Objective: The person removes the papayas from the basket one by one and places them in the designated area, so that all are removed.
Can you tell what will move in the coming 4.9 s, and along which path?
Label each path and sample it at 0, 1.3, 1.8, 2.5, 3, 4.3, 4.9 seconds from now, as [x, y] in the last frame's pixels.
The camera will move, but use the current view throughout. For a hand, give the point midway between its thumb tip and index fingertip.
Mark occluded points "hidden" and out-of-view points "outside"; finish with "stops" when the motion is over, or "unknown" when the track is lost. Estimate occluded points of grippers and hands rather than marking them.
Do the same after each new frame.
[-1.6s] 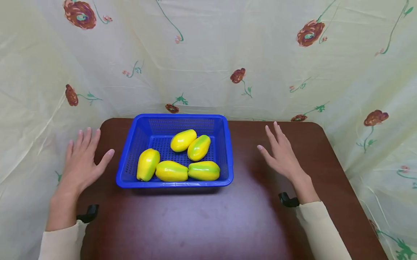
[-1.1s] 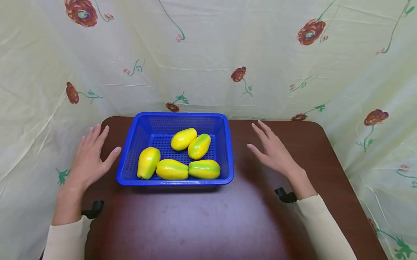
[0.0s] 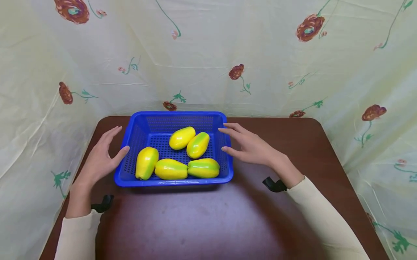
yellow-green papaya: [204, 168] [204, 168] [203, 170] [202, 170] [202, 170] [199, 164] [209, 148]
left hand: [121, 138] [127, 144] stops
right hand: [220, 141] [192, 161] [190, 167] [193, 171] [194, 171] [193, 163] [206, 146]

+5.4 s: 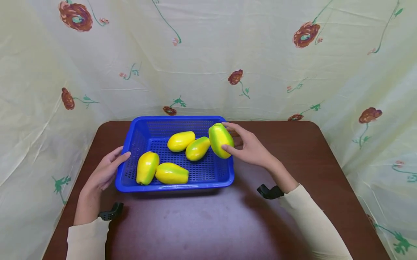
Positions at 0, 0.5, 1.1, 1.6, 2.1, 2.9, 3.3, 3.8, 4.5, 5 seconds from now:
yellow-green papaya: [221, 140] [233, 137] [244, 140] [242, 145] [244, 149] [241, 149] [242, 149] [242, 149] [241, 149] [238, 150]
right hand: [222, 136] [233, 132] [244, 135] [242, 139] [245, 142] [244, 145] [244, 146] [244, 146] [244, 146] [243, 143]

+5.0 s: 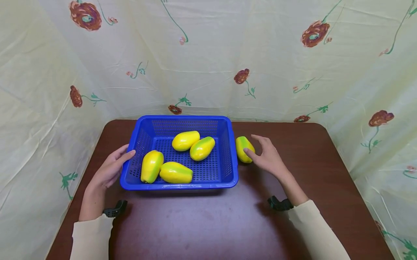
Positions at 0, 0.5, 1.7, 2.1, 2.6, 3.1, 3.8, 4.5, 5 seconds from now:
right hand: [248, 143] [241, 137] [211, 145] [204, 146] [198, 149] [197, 151] [197, 152] stops

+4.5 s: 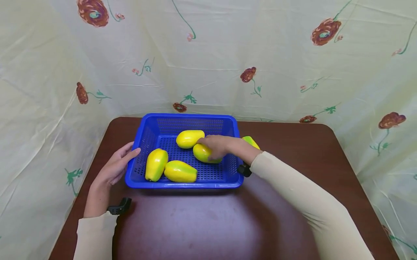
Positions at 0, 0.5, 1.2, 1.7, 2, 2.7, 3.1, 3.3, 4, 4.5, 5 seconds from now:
yellow-green papaya: [207, 153] [205, 153] [204, 153] [206, 150] [208, 149] [218, 144] [226, 139] [233, 136] [251, 135] [266, 137] [271, 143]
right hand: [201, 151] [200, 152] [198, 153] [201, 149] [204, 147] [215, 142] [226, 136] [234, 132] [254, 131] [270, 131] [275, 137]

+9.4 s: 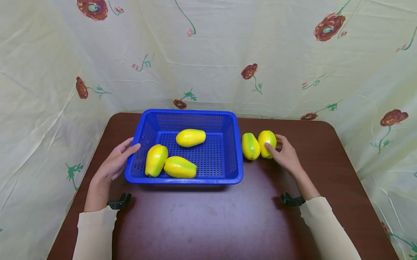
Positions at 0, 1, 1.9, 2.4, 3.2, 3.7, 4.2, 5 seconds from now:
right hand: [271, 139] [272, 136] [251, 131] [234, 131] [208, 136] [201, 135] [194, 133] [179, 133]

